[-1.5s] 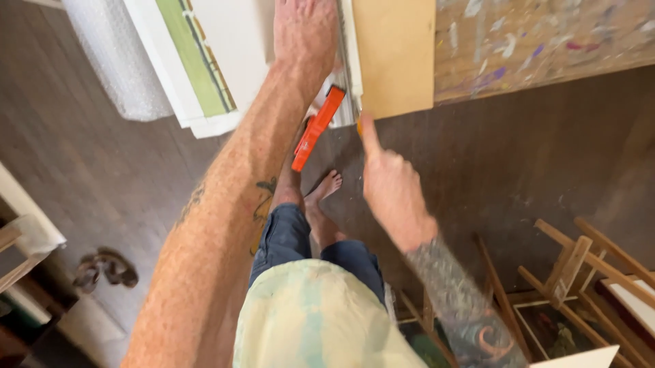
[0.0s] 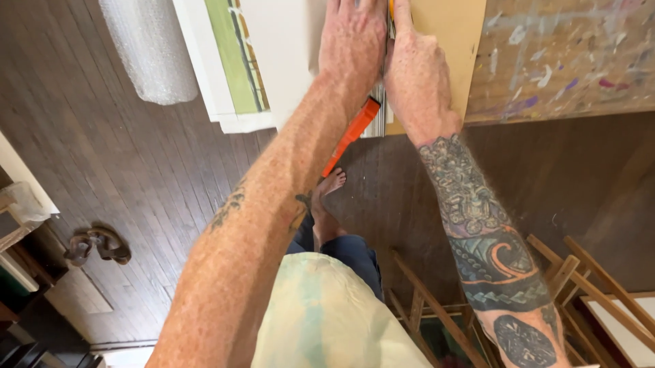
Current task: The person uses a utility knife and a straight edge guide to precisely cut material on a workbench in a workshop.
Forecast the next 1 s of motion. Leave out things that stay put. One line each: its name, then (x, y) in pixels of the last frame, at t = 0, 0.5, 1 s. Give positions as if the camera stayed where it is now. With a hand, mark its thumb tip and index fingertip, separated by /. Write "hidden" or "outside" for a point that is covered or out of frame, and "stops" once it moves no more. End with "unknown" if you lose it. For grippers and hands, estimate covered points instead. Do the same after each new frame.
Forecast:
yellow-orange utility knife: (391, 10) (391, 109) (400, 153)
right hand: (397, 44)/outside (397, 139)/(401, 92) (405, 184)/(408, 135)

